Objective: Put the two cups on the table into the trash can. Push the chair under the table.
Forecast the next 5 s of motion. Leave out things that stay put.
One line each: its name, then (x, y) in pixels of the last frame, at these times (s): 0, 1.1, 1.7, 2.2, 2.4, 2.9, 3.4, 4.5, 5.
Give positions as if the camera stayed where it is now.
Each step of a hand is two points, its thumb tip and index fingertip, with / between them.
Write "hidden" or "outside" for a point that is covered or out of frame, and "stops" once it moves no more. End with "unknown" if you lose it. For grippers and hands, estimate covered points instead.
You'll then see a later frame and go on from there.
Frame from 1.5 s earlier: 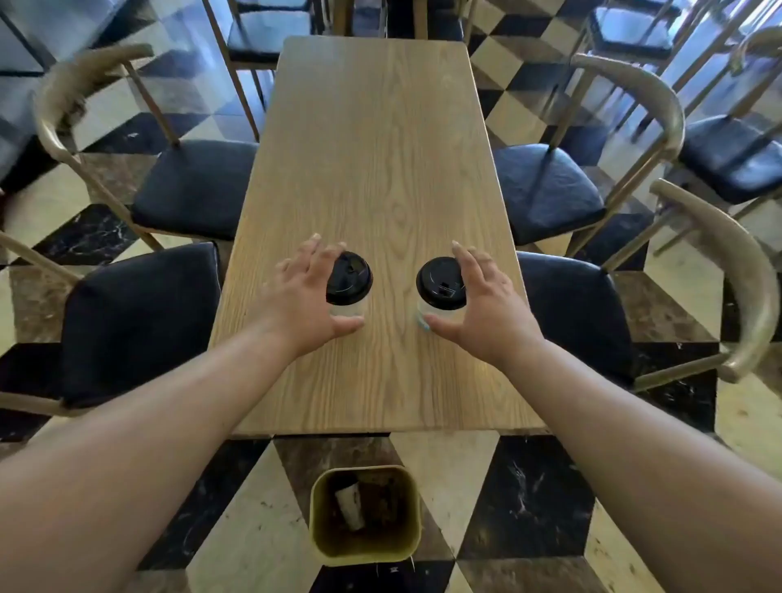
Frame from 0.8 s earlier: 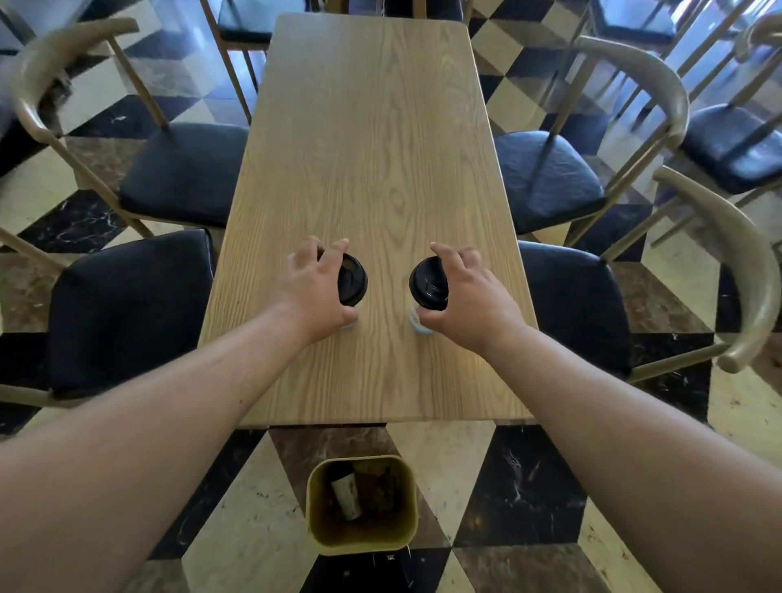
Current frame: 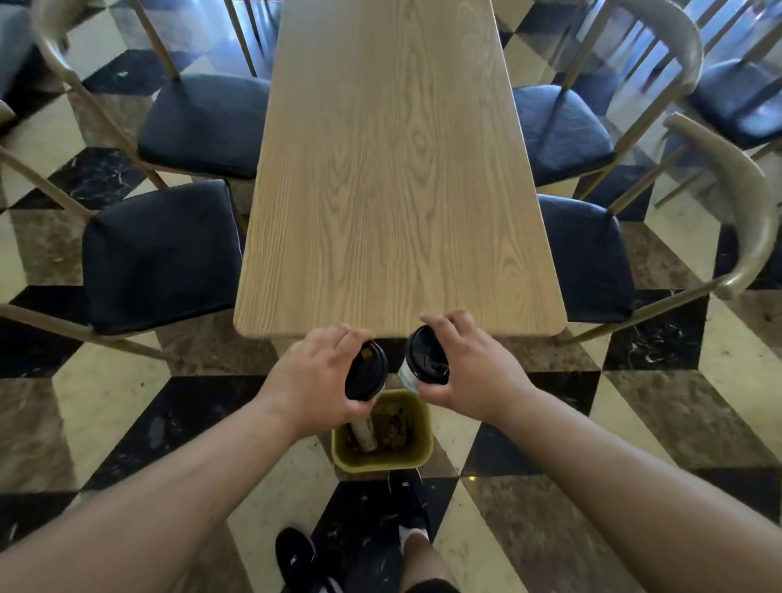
paper cup with black lid: (364, 373) (378, 435) hidden hidden hidden hidden hidden hidden hidden
paper cup with black lid: (424, 359) (388, 403) hidden hidden hidden hidden hidden hidden hidden
left hand: (380, 396)/(371, 329) (311, 353)/(284, 286) outside unknown
right hand: (412, 380)/(425, 311) (356, 333)/(357, 249) outside unknown

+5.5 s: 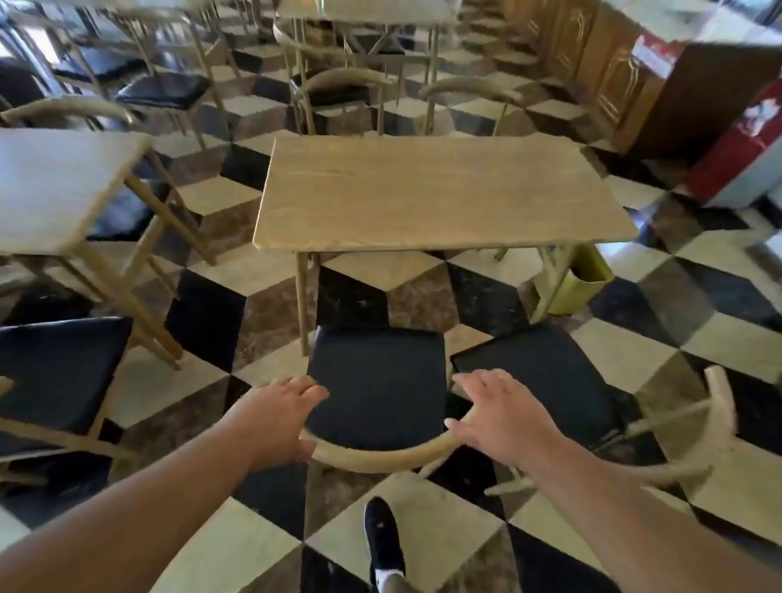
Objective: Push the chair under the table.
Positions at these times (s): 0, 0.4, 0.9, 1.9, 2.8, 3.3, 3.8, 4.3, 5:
wooden chair with black seat: (379, 389) (375, 390) (377, 382) (375, 322) (372, 308) (373, 306) (375, 295) stops
left hand: (323, 438)/(332, 383) (307, 444)/(315, 408) (300, 425)/(309, 413) (322, 330)/(326, 324) (323, 289)/(326, 290) (323, 291)/(327, 293) (349, 302)/(346, 271) (405, 351)/(396, 316) (608, 448)/(594, 415)
right hand: (446, 417)/(455, 371) (401, 458)/(404, 414) (408, 446)/(418, 435) (403, 335)/(405, 327) (402, 295)/(405, 291) (404, 296)/(407, 294) (398, 302)/(400, 270) (466, 363)/(470, 324) (670, 428)/(662, 417)

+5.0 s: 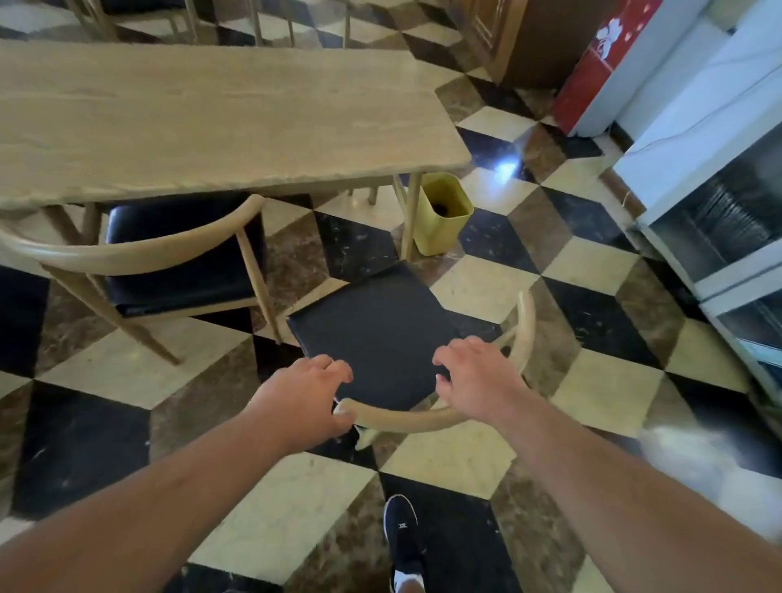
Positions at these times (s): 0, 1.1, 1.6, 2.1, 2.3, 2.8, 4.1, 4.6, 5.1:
wooden chair with black seat: (379, 340) (372, 338) (360, 304) (355, 260) (356, 254) (356, 249) (350, 237) stops
left hand: (358, 409)/(355, 371) (375, 407)/(378, 400) (337, 351)/(340, 339) (328, 277)/(330, 268) (327, 261)/(328, 254) (328, 239)/(329, 234) (252, 222)/(259, 187) (249, 222)/(239, 212) (238, 235)/(235, 224)
right hand: (436, 371)/(436, 358) (463, 390)/(462, 378) (420, 347)/(425, 333) (400, 275)/(408, 261) (398, 259)/(406, 247) (393, 238)/(401, 226) (297, 230)/(307, 220) (281, 224)/(295, 218) (281, 223)/(295, 217)

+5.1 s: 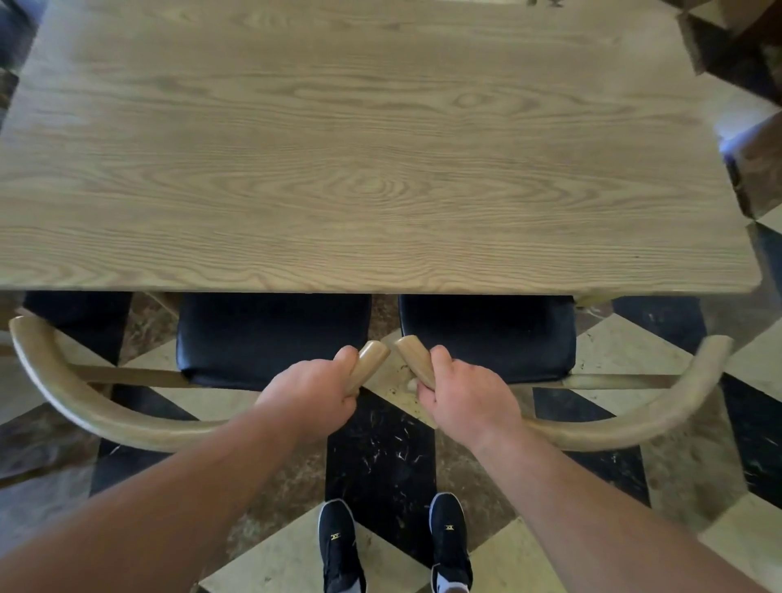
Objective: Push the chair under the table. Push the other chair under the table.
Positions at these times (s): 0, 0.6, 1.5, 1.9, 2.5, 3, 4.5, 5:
wooden chair with black seat: (263, 342) (266, 340) (272, 298) stops
wooden chair with black seat: (491, 340) (499, 339) (577, 353) stops
left hand: (347, 391)/(346, 369) (365, 391)/(351, 366) unknown

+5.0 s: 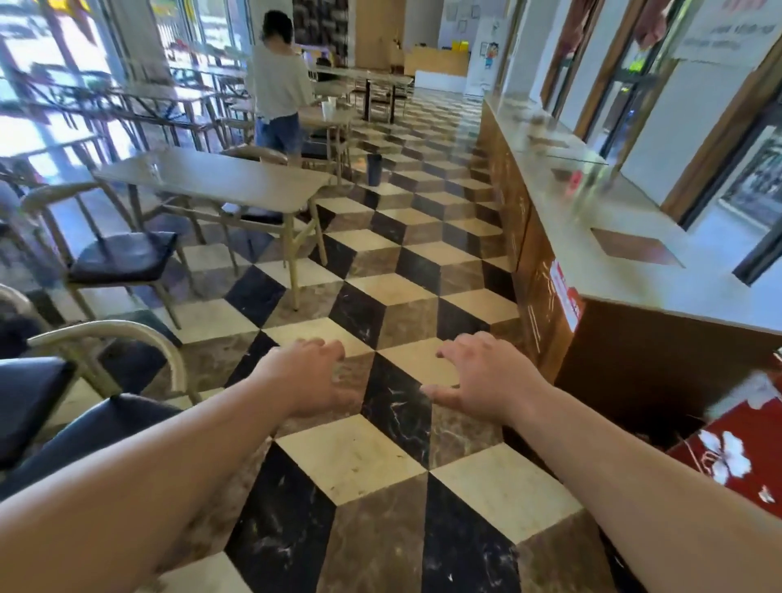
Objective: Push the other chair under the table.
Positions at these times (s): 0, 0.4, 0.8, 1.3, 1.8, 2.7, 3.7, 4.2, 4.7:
wooden chair with black seat: (92, 434) (92, 434) (92, 434) (92, 434) (92, 434) (92, 434) (92, 434) (99, 415) (75, 440)
left hand: (361, 392)/(345, 352) (320, 292)/(290, 271) (265, 250)/(230, 240) (145, 210)/(104, 203) (6, 247)/outside (82, 289)/(59, 316) (137, 343)/(134, 370) (170, 347)/(169, 354) (152, 367)/(149, 373)
right hand: (420, 382)/(437, 350) (371, 264)/(374, 245) (300, 224)/(296, 210) (174, 184)/(173, 174) (13, 211)/outside (20, 277)/outside (103, 344)/(95, 357) (128, 317)/(113, 332) (92, 346)/(85, 352)

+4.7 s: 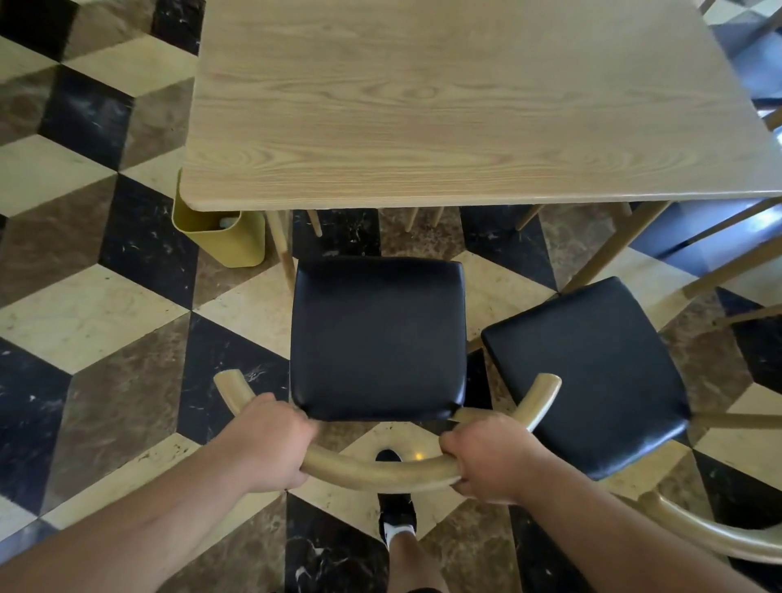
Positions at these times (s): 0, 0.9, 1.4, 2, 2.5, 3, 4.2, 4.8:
wooden chair with black seat: (379, 342) (381, 291) (384, 280) (387, 276) (381, 270) (381, 264) (482, 273) (482, 273)
wooden chair with black seat: (593, 373) (593, 373) (593, 373) (593, 373) (593, 373) (593, 373) (551, 372) (538, 348)
left hand: (306, 468)/(297, 453) (327, 333)/(322, 321) (326, 293)/(331, 292) (327, 292)/(330, 293) (326, 298)/(327, 295) (323, 299)/(325, 297) outside/(775, 498) (691, 483)/(675, 465)
right hand: (453, 475)/(456, 458) (450, 338)/(448, 322) (450, 298)/(452, 290) (461, 298)/(461, 297) (456, 303)/(451, 299) (456, 304)/(456, 299) outside (776, 483)/(767, 466)

